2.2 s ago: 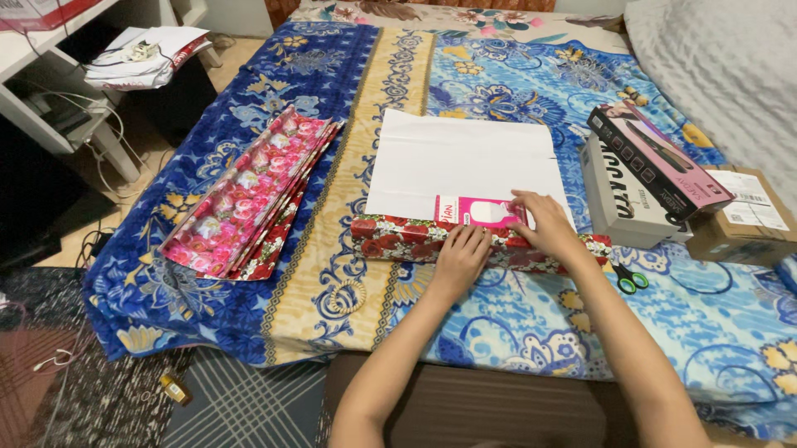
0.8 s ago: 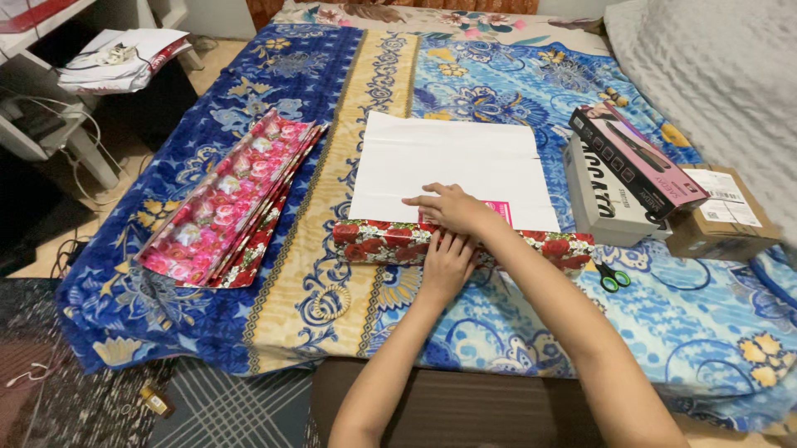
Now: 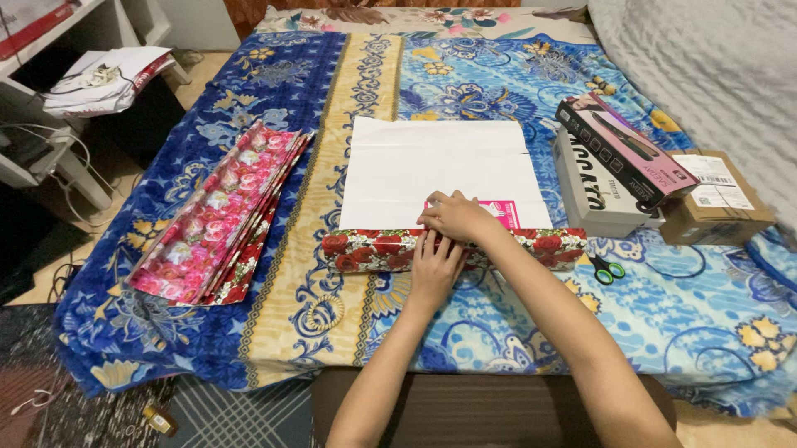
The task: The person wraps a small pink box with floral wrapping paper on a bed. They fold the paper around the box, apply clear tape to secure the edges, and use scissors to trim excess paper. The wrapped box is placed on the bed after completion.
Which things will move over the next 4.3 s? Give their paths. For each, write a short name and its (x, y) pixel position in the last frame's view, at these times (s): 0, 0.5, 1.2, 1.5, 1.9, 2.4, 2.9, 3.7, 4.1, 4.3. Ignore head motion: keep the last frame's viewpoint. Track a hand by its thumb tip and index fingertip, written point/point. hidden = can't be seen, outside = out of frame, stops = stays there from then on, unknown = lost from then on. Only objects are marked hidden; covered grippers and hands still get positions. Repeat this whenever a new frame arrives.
right hand: (424, 221)/(420, 221) (425, 219)/(420, 212) (591, 238)/(587, 229) (573, 240)/(568, 238) (552, 251)/(554, 255) (533, 251)/(530, 251) (528, 251)/(522, 254) (521, 247)/(529, 258) (538, 223)/(538, 226) (500, 238)/(498, 227)

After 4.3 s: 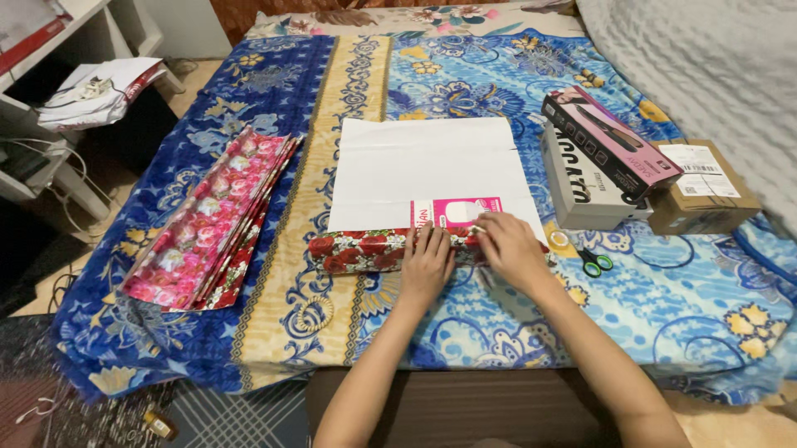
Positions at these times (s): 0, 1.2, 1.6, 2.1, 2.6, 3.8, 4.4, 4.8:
red floral wrapping paper sheet with white back: (433, 195) (418, 196) (416, 198) (414, 191) stops
small roll of clear tape: (559, 239) (570, 223) (461, 199) (445, 200) (450, 201) (452, 200) (459, 208) (459, 210)
left hand: (453, 252)/(445, 232) (461, 250)/(449, 233) (452, 235)/(445, 235) (431, 209)/(431, 199) (440, 204)/(442, 189) (447, 211)/(443, 201) (457, 222)/(450, 212) (460, 216)/(442, 219)
right hand: (483, 235)/(481, 224) (575, 234)/(577, 227) (470, 212)/(468, 208) (455, 212)/(454, 208) (463, 204)/(458, 197) (466, 199)/(462, 192) (469, 200)/(466, 200) (472, 198)/(469, 199)

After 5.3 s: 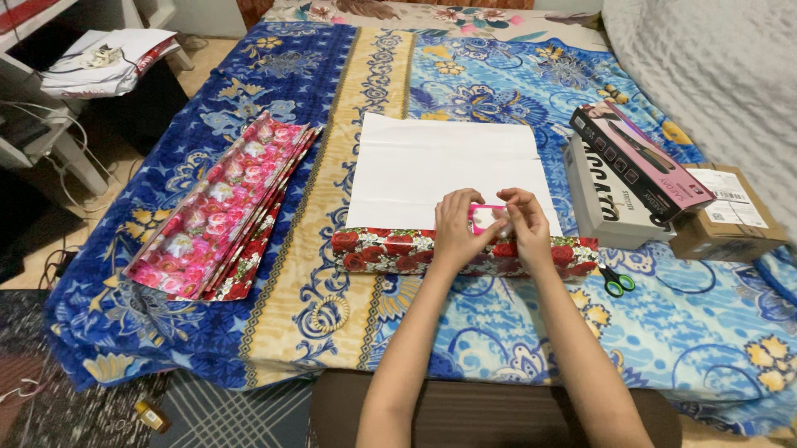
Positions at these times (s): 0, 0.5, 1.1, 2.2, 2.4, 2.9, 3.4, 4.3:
small roll of clear tape: (502, 217) (502, 217) (482, 225) (507, 203) (508, 204) (501, 212) (496, 215) (491, 215)
left hand: (506, 223)/(482, 203) (500, 223)/(486, 211) (486, 210)/(479, 211) (483, 238)/(490, 211) (479, 234)/(486, 214) (476, 249)/(475, 240) (476, 250)/(469, 241) (484, 257)/(481, 238)
right hand: (510, 205)/(506, 205) (502, 212)/(501, 210) (506, 208)/(507, 204) (514, 203)/(513, 205) (519, 202)/(516, 205) (506, 206)/(505, 211) (493, 217)/(494, 218) (487, 228)/(492, 225)

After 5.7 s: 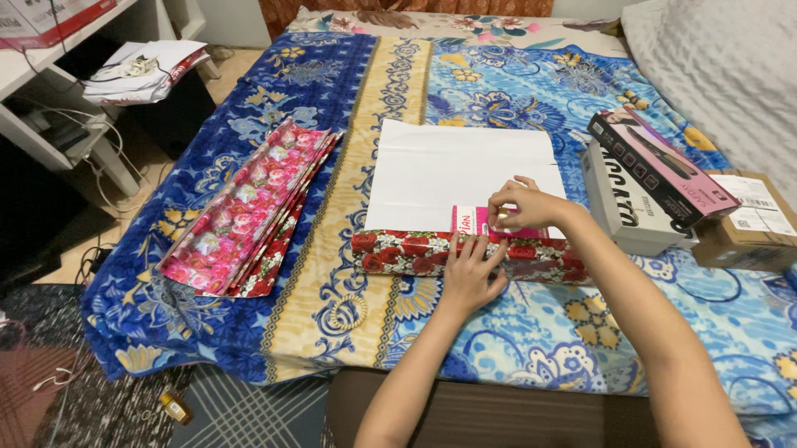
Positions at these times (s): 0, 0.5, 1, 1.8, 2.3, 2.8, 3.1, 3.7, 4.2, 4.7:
small roll of clear tape: (504, 217) (505, 217) (503, 222) (503, 222) (501, 220) (499, 219) (499, 218) (493, 215) (492, 208) (449, 195)
green and black scissors: (630, 283) (630, 283) (630, 283) (654, 294) (582, 249) (540, 237) (536, 232) (560, 225) (635, 295) (660, 302)
left hand: (502, 270)/(504, 241) (503, 272)/(501, 242) (504, 274)/(504, 242) (504, 274)/(502, 239) (501, 225)/(496, 216) (498, 225)/(490, 221) (497, 224)/(490, 221) (491, 220)/(486, 217) (492, 215)/(490, 211) (451, 209)/(447, 204)
right hand: (498, 228)/(497, 225) (497, 231)/(494, 223) (544, 217)/(540, 203) (655, 304)/(668, 298) (585, 263)/(594, 245) (550, 248)/(564, 234) (547, 241)/(557, 228) (575, 234)/(576, 220) (648, 265)/(647, 263) (520, 245)/(496, 229)

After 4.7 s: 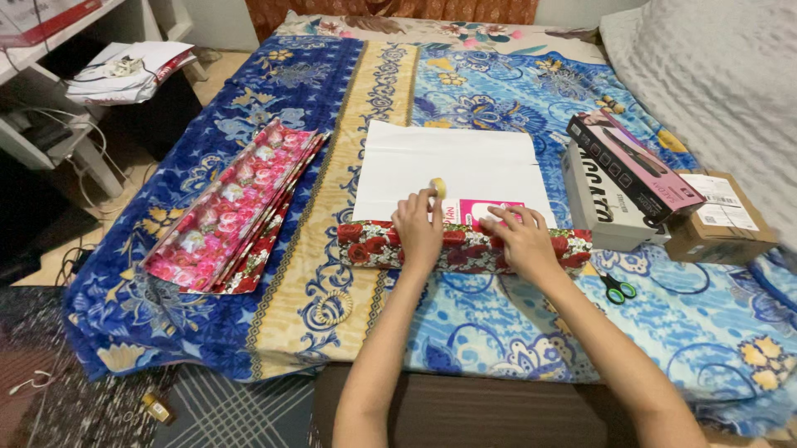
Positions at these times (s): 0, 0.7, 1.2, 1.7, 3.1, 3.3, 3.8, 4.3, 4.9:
small pink and white box: (478, 213) (478, 213) (478, 213) (478, 213) (494, 210) (492, 211) (499, 212) (494, 213) (493, 220)
small roll of clear tape: (437, 188) (528, 212) (613, 229) (636, 224) (619, 210) stops
left hand: (439, 201)/(436, 197) (516, 223)/(530, 212) (539, 232)/(543, 215) (614, 308)/(605, 296) (506, 230)/(499, 214) (522, 248)/(505, 210) (511, 250)/(496, 212) (489, 261)/(472, 200) (499, 258)/(474, 203)
right hand: (506, 236)/(482, 221) (534, 221)/(534, 200) (610, 232)/(616, 230) (630, 224)/(627, 225) (547, 224)/(549, 210) (537, 224)/(542, 207) (519, 234)/(517, 219) (511, 266)/(506, 199) (508, 253)/(509, 198)

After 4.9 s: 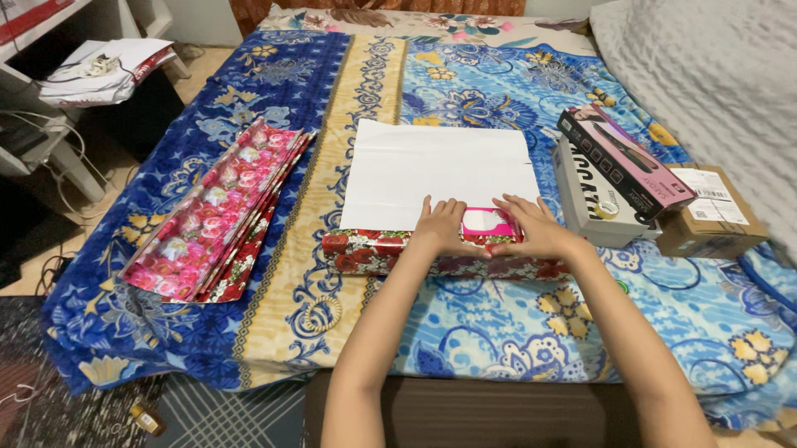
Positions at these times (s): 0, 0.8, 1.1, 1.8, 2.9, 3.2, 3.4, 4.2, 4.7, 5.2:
small pink and white box: (479, 223) (475, 225) (475, 224) (477, 225) (476, 204) (473, 197) hidden hidden hidden hidden
left hand: (486, 262)/(461, 206) (481, 265)/(458, 208) (478, 273)/(458, 206) (473, 271)/(461, 207) (468, 232)/(448, 212) (470, 217)/(448, 203) (469, 207)/(450, 197) (465, 185)/(456, 178) (463, 182)/(447, 177) (461, 182)/(454, 178)
right hand: (495, 256)/(496, 200) (506, 268)/(502, 233) (515, 258)/(524, 220) (488, 262)/(480, 235) (486, 219)/(480, 213) (484, 203)/(477, 201) (483, 196)/(476, 194) (477, 175)/(471, 174) (476, 172)/(469, 166) (465, 183)/(460, 167)

